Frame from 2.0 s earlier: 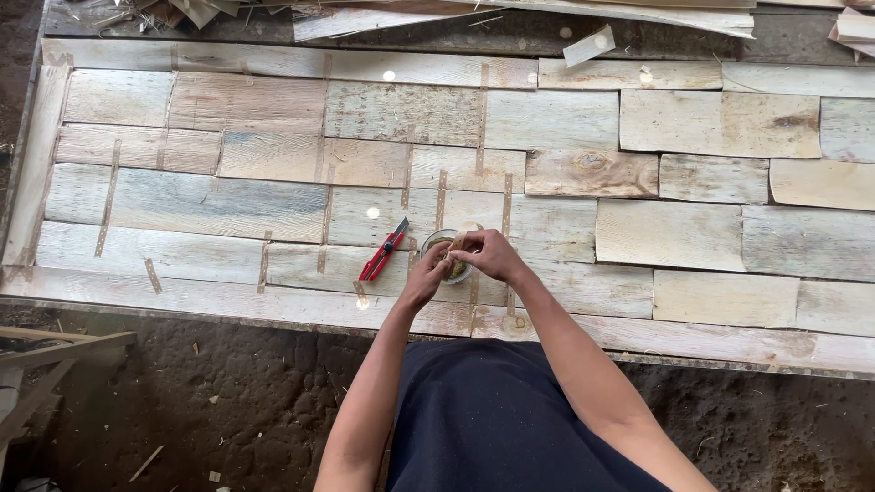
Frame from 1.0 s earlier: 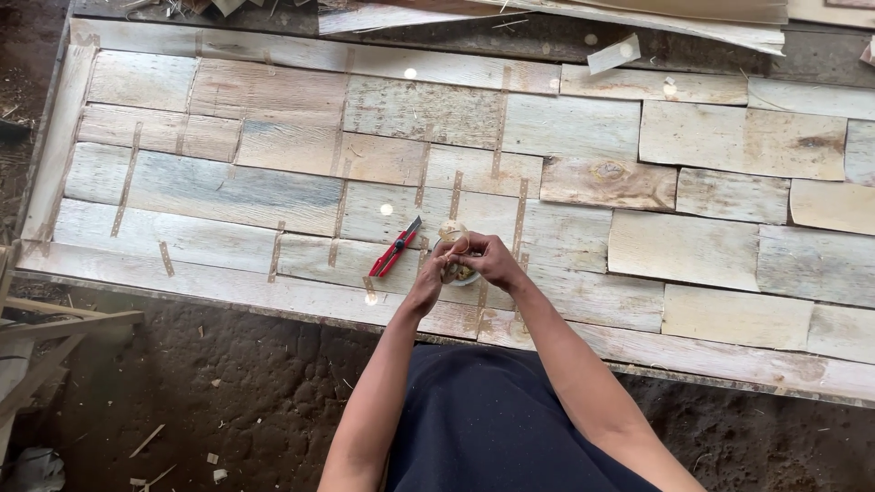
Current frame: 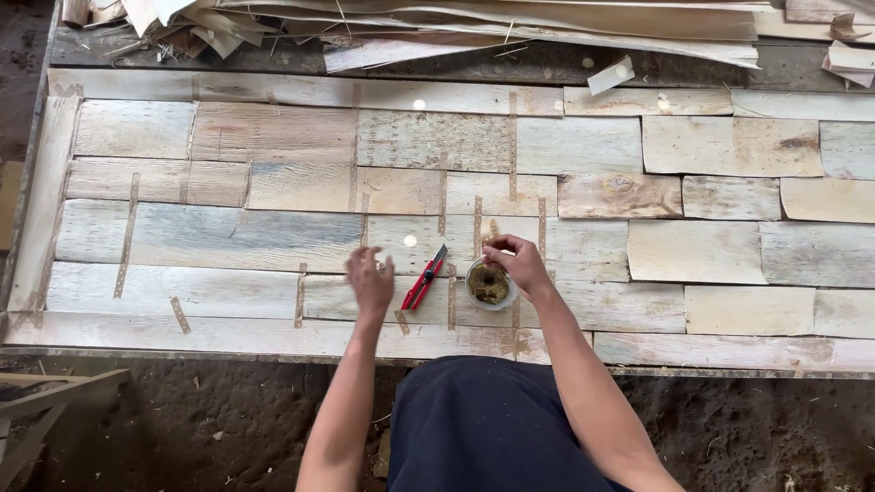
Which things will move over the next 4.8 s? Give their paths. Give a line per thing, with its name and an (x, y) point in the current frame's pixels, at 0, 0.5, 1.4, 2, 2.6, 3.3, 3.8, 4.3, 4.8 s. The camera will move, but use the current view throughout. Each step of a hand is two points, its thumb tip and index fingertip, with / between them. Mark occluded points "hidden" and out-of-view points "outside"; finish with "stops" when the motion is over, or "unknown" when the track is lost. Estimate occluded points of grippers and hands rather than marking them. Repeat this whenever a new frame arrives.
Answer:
brown perforated tape strip: (491, 232) (441, 248) (468, 262) (464, 263) (464, 261) (464, 258) (463, 261) (470, 264) (471, 267)
roll of brown tape: (385, 272) (367, 268) stops
left hand: (389, 257)/(381, 249) (418, 220)/(423, 213) (437, 255)/(440, 238) (485, 306)/(494, 271) (480, 314)/(492, 272) (480, 313)/(495, 271) (475, 306)/(485, 260) stops
right hand: (483, 248)/(487, 245) (463, 267)/(460, 263) (498, 283)/(500, 278) (499, 279)/(497, 279) (497, 283)/(491, 289) (494, 277)/(490, 292) (498, 282)/(490, 291) (503, 277)/(504, 279) (496, 283)/(496, 285)

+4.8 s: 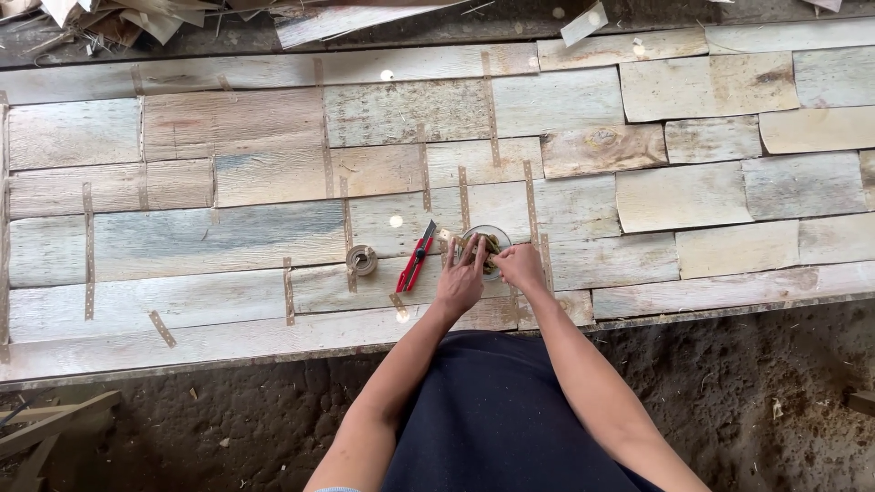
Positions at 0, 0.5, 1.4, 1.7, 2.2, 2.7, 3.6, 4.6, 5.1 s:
brown perforated tape strip: (469, 247) (473, 248) (524, 240) (563, 222) (553, 241) (563, 226) (556, 208) (561, 203) (568, 201)
glass cup with wet sponge: (485, 251) (485, 251) (485, 251) (476, 250) (455, 266) stops
left hand: (477, 284)/(483, 236) (473, 282)/(478, 236) (480, 283)/(487, 252) (480, 277)/(480, 277) (520, 241)/(524, 237) (557, 228)/(558, 221) (553, 207)/(535, 195) (555, 202)/(543, 193) (536, 235)/(530, 202)
right hand: (496, 261)/(495, 262) (501, 269)/(503, 270) (569, 243)/(568, 245) (582, 221)/(576, 227) (563, 200)/(567, 234) (560, 197)/(570, 229) (568, 206)/(567, 197) (569, 199)/(566, 195) (580, 195)/(576, 192)

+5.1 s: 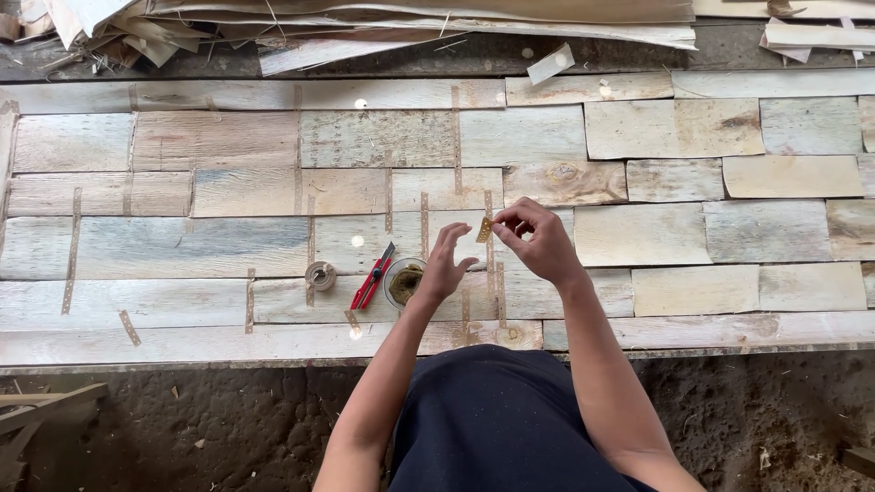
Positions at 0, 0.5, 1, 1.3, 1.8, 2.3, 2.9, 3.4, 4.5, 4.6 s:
brown perforated tape strip: (484, 231) (485, 234) (494, 233) (504, 215) (509, 197) (507, 190) stops
left hand: (477, 260)/(470, 229) (480, 254)/(480, 226) (481, 263)/(483, 235) (486, 264)/(486, 234) (499, 253)/(491, 233) (506, 239)/(496, 229) stops
right hand: (494, 226)/(492, 222) (496, 226)/(494, 223) (510, 212)/(510, 209) (526, 178)/(525, 177) (523, 153)/(522, 152) (507, 149)/(508, 149) (504, 157)/(505, 154) (504, 156)/(504, 152) (501, 148)/(509, 144) (502, 148)/(509, 144)

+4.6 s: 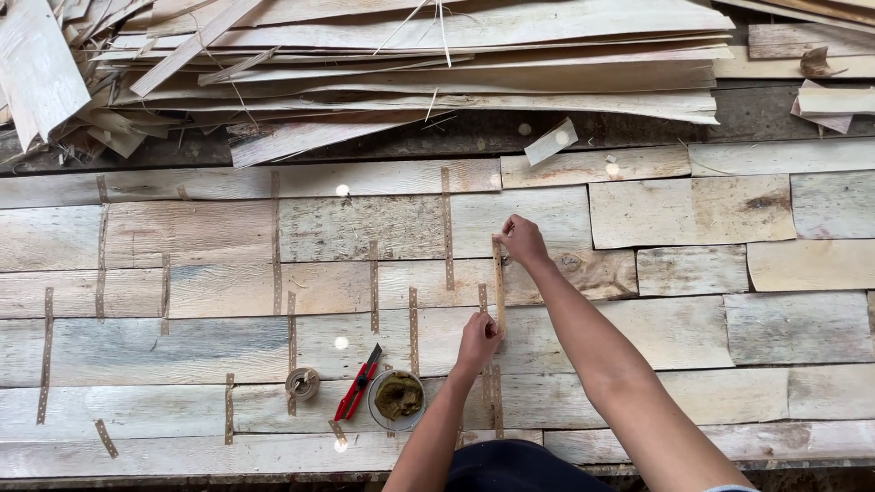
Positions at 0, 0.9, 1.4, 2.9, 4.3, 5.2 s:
left hand: (502, 337)/(491, 333) (500, 338)/(491, 333) (500, 339)/(491, 333) (471, 273)/(490, 249) (473, 285)/(493, 266) (476, 308)/(495, 295)
right hand: (495, 239)/(503, 234) (504, 333)/(503, 333) (505, 339)/(503, 338) (501, 338)/(501, 337) stops

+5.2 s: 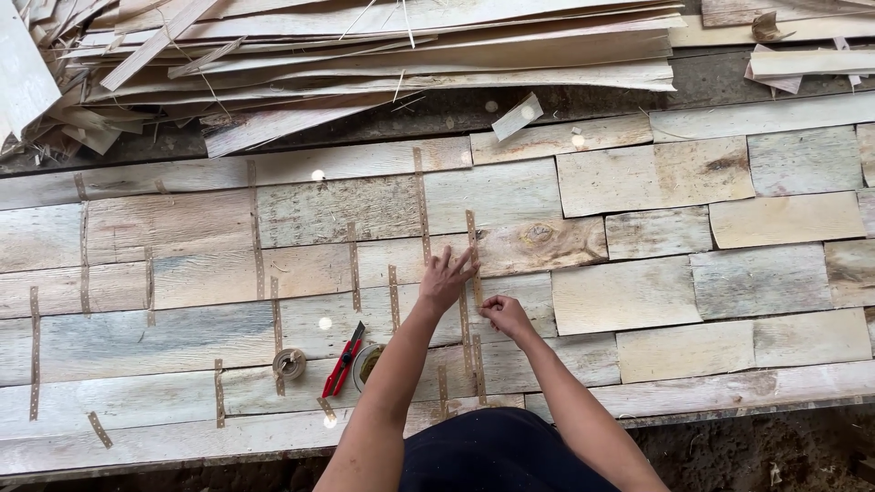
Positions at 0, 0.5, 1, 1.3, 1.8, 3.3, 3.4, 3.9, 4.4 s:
left hand: (459, 282)/(477, 269) (461, 289)/(478, 273) (460, 293)/(477, 279) (461, 291)/(477, 279) (462, 292)/(478, 283) (483, 327)/(490, 305) (484, 327)/(490, 306) (484, 335)/(488, 311) (481, 339)/(490, 314)
right hand: (481, 313)/(483, 308) (481, 314)/(483, 309) (483, 314)/(484, 308) (483, 312)/(483, 309) (486, 307)/(486, 311) (489, 295)/(478, 276) (487, 292)/(476, 272) (487, 282)/(476, 264) (481, 258)/(471, 243)

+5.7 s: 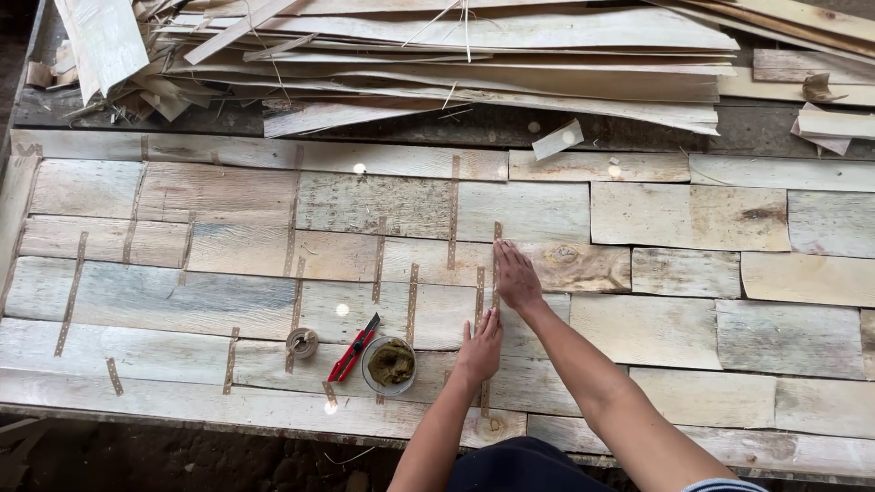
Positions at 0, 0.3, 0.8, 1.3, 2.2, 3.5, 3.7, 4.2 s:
left hand: (490, 350)/(502, 324) (490, 351)/(502, 323) (490, 352)/(502, 322) (489, 352)/(503, 323) (487, 361)/(501, 337) (345, 373)/(347, 379) (307, 368)/(304, 364) (332, 349)/(338, 346)
right hand: (500, 265)/(494, 244) (501, 265)/(494, 244) (494, 245)/(498, 221) (489, 243)/(495, 219) (500, 289)/(494, 269) (440, 368)/(434, 366) (419, 373)/(416, 373) (410, 377)/(412, 370)

